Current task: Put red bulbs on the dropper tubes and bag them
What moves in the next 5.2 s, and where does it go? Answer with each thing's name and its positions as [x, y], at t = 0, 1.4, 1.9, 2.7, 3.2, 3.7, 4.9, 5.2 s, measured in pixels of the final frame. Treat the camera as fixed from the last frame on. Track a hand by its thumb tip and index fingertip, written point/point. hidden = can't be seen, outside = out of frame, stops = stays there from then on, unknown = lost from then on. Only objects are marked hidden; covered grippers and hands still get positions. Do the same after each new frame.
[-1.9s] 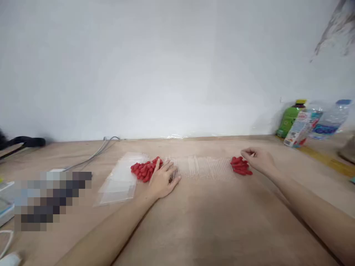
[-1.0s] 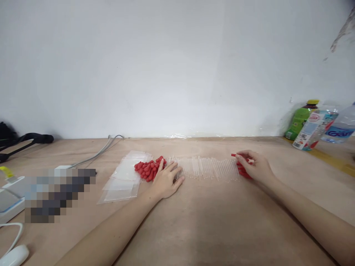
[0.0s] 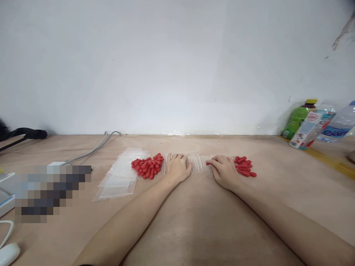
red rubber bulb: [209, 163] [209, 165] [209, 165] [211, 160] [208, 167] [209, 169] stops
clear glass dropper tube: hidden [187, 179] [190, 194] [188, 175] [195, 166] [197, 167] [198, 170] [197, 170]
left hand: [192, 162]/[189, 160] [192, 182]/[193, 169] [196, 194]/[193, 184] [187, 173]/[195, 168] [195, 169]/[200, 167] [192, 169]/[200, 166] [193, 173]/[199, 169] [193, 173]/[195, 171]
right hand: [212, 165]/[207, 163] [211, 166]/[205, 165] [211, 166]/[206, 165] [215, 163]/[208, 160] [208, 170]/[202, 166] [208, 170]/[203, 168] [206, 172]/[202, 171] [206, 172]/[203, 172]

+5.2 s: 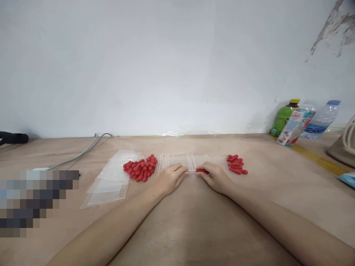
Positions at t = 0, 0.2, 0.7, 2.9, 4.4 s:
red rubber bulb: hidden hidden hidden [231, 159] [195, 166]
left hand: [187, 173]/[189, 172] [188, 175]/[190, 174] [189, 177]/[190, 177] [182, 176]/[182, 169] [177, 171]/[181, 169]
right hand: [200, 172]/[197, 173] [199, 174]/[197, 175] [197, 177]/[195, 177] [233, 163]/[229, 160] [195, 170]/[192, 167]

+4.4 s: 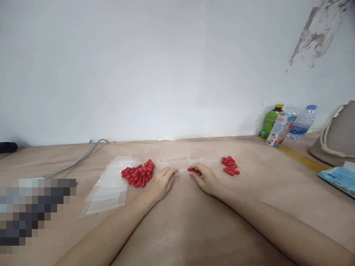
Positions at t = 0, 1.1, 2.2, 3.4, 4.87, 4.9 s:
red rubber bulb: [192, 170] [193, 177] stops
clear glass dropper tube: [180, 171] [184, 178] stops
left hand: [175, 175]/[178, 173] [176, 180]/[183, 181] [179, 182]/[182, 178] stops
right hand: [192, 173]/[188, 171] [192, 180]/[190, 181] [193, 181]/[192, 181] [192, 180]/[190, 178] [193, 179]/[194, 180] [193, 179]/[194, 180]

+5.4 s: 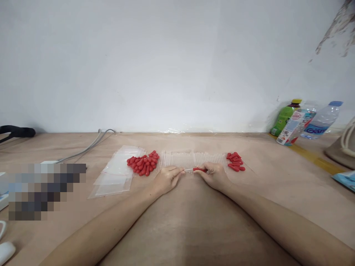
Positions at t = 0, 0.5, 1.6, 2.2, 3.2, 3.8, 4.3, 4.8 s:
red rubber bulb: hidden hidden hidden hidden [207, 156] [208, 159] [199, 166] [199, 167]
clear glass dropper tube: hidden hidden hidden hidden hidden [195, 150] [189, 166] [189, 167]
left hand: [183, 174]/[186, 172] [183, 174]/[188, 173] [183, 173]/[183, 162] [183, 173]/[184, 163] [197, 153]/[189, 153] [192, 154]/[190, 154] [181, 168]/[189, 164] [181, 170]/[189, 165]

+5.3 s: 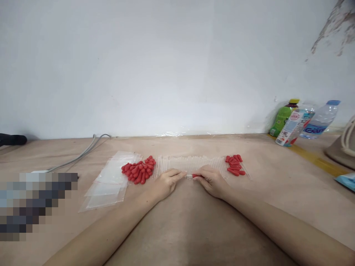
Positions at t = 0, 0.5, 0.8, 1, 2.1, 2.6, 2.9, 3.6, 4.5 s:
red rubber bulb: [196, 176] [196, 178] [197, 175] [197, 176] [194, 176] [194, 178] [194, 176] [241, 149] [244, 153]
clear glass dropper tube: [188, 176] [188, 178] [187, 175] [187, 177] [185, 177] [185, 179] [184, 177] [245, 161] [249, 167]
left hand: [176, 178]/[188, 174] [181, 181]/[190, 176] [182, 178]/[185, 174] [183, 179]/[185, 176] [183, 179]/[186, 177] [183, 180]/[186, 178] [183, 179]/[186, 176] [181, 177]/[182, 169] [181, 177]/[183, 170]
right hand: [196, 177]/[192, 177] [195, 179]/[193, 180] [195, 177]/[194, 177] [195, 178]/[194, 179] [193, 178]/[190, 177] [194, 179]/[193, 180] [194, 178]/[191, 177] [238, 151]/[239, 149] [240, 156]/[241, 155]

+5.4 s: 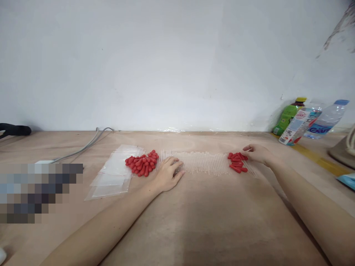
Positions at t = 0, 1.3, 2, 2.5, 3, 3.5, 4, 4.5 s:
red rubber bulb: hidden [204, 164] [202, 168] [202, 165] [198, 168] [198, 170] [198, 173] [202, 168]
clear glass dropper tube: hidden hidden [171, 156] [184, 164] [189, 168] [190, 171] [190, 173] [191, 168]
left hand: [183, 172]/[185, 164] [173, 158]/[170, 155] [174, 156]/[170, 157] [183, 164]/[186, 163] [185, 171]/[189, 169] [186, 173]/[192, 169] [184, 174]/[192, 171] [184, 172]/[187, 168]
right hand: [241, 153]/[243, 151] [204, 164]/[201, 159] [201, 169]/[197, 167] [202, 168]/[197, 165] [199, 171]/[193, 169] [198, 173]/[193, 173] [197, 176]/[194, 175] [199, 171]/[198, 168]

